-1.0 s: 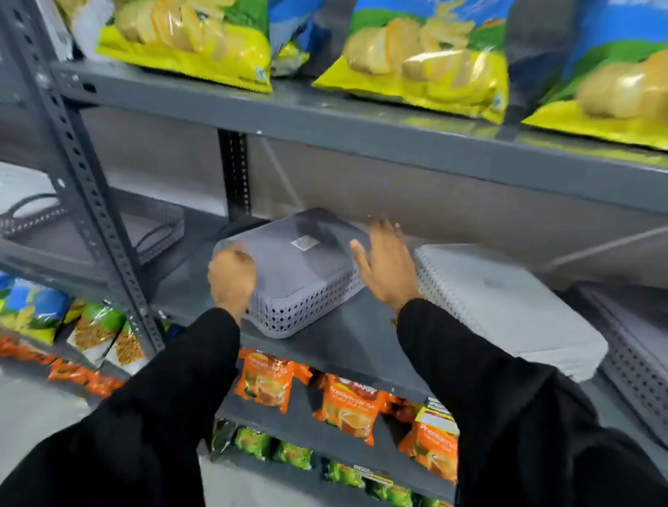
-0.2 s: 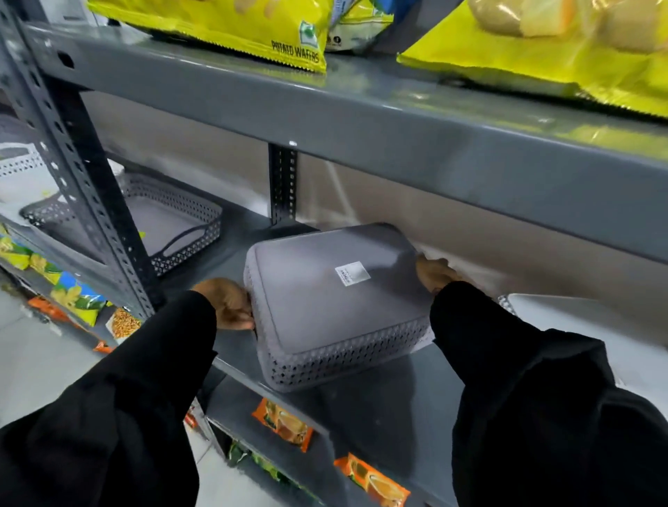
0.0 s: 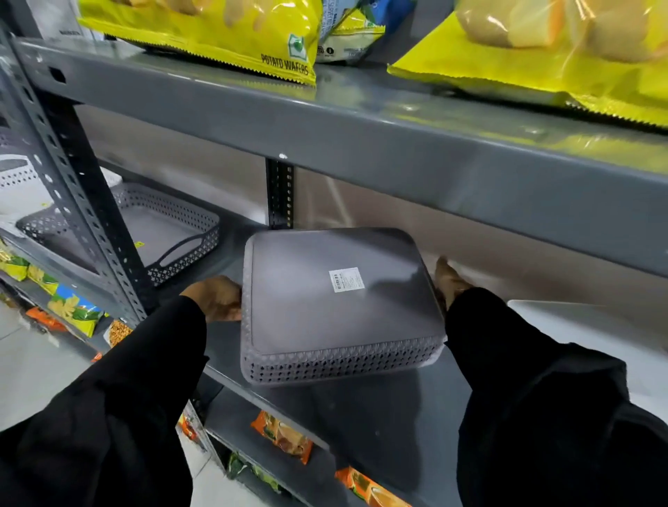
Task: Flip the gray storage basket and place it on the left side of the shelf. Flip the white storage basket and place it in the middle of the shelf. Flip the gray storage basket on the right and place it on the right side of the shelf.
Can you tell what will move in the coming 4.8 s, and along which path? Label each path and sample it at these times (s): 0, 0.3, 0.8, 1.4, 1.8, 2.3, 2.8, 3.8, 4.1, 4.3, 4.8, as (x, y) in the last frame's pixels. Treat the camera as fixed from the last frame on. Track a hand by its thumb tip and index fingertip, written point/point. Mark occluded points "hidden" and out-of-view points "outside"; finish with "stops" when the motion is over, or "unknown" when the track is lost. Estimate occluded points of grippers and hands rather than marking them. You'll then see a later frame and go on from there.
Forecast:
gray perforated storage basket: (339, 303) (347, 260) (313, 311) (305, 323) (320, 313) stops
white perforated storage basket: (605, 340) (605, 340) (605, 340) (605, 340) (605, 340) (597, 350) (588, 362) (526, 415) (546, 410) stops
left hand: (241, 302)/(254, 305) (236, 232)/(247, 230) (224, 264)/(228, 259) (251, 259)/(248, 254) (476, 283)/(480, 290) unknown
right hand: (443, 252)/(422, 279) (443, 257)/(433, 261) (423, 309)/(423, 302) (447, 328)/(445, 336) outside unknown

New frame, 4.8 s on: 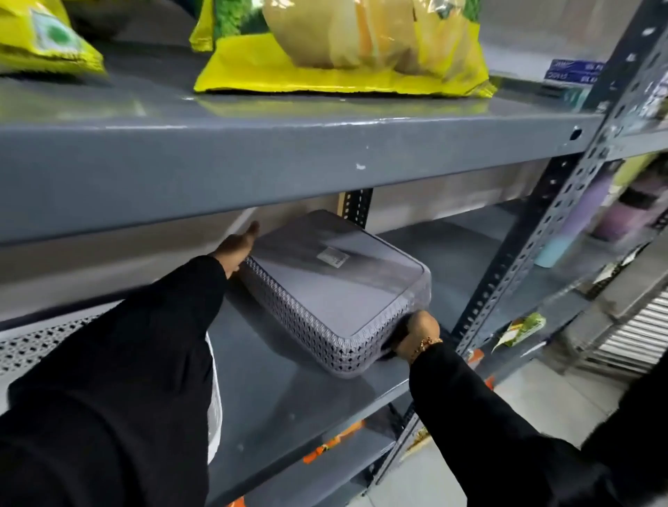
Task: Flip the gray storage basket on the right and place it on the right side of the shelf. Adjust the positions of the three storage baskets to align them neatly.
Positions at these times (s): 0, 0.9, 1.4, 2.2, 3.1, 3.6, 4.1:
white perforated storage basket: (73, 366) (73, 366) (73, 366) (58, 422) (61, 355) (60, 392) (49, 435)
gray perforated storage basket: (334, 287) (327, 301) (331, 329) (181, 347) stops
left hand: (256, 216)/(250, 238) (219, 277)/(228, 281) (207, 296)/(192, 308) outside outside outside outside
right hand: (408, 315)/(392, 311) (393, 263)/(406, 276) (364, 284)/(388, 262) (213, 354)/(220, 342) (186, 301)/(188, 296) (203, 337)/(206, 324) (207, 371)/(211, 359)

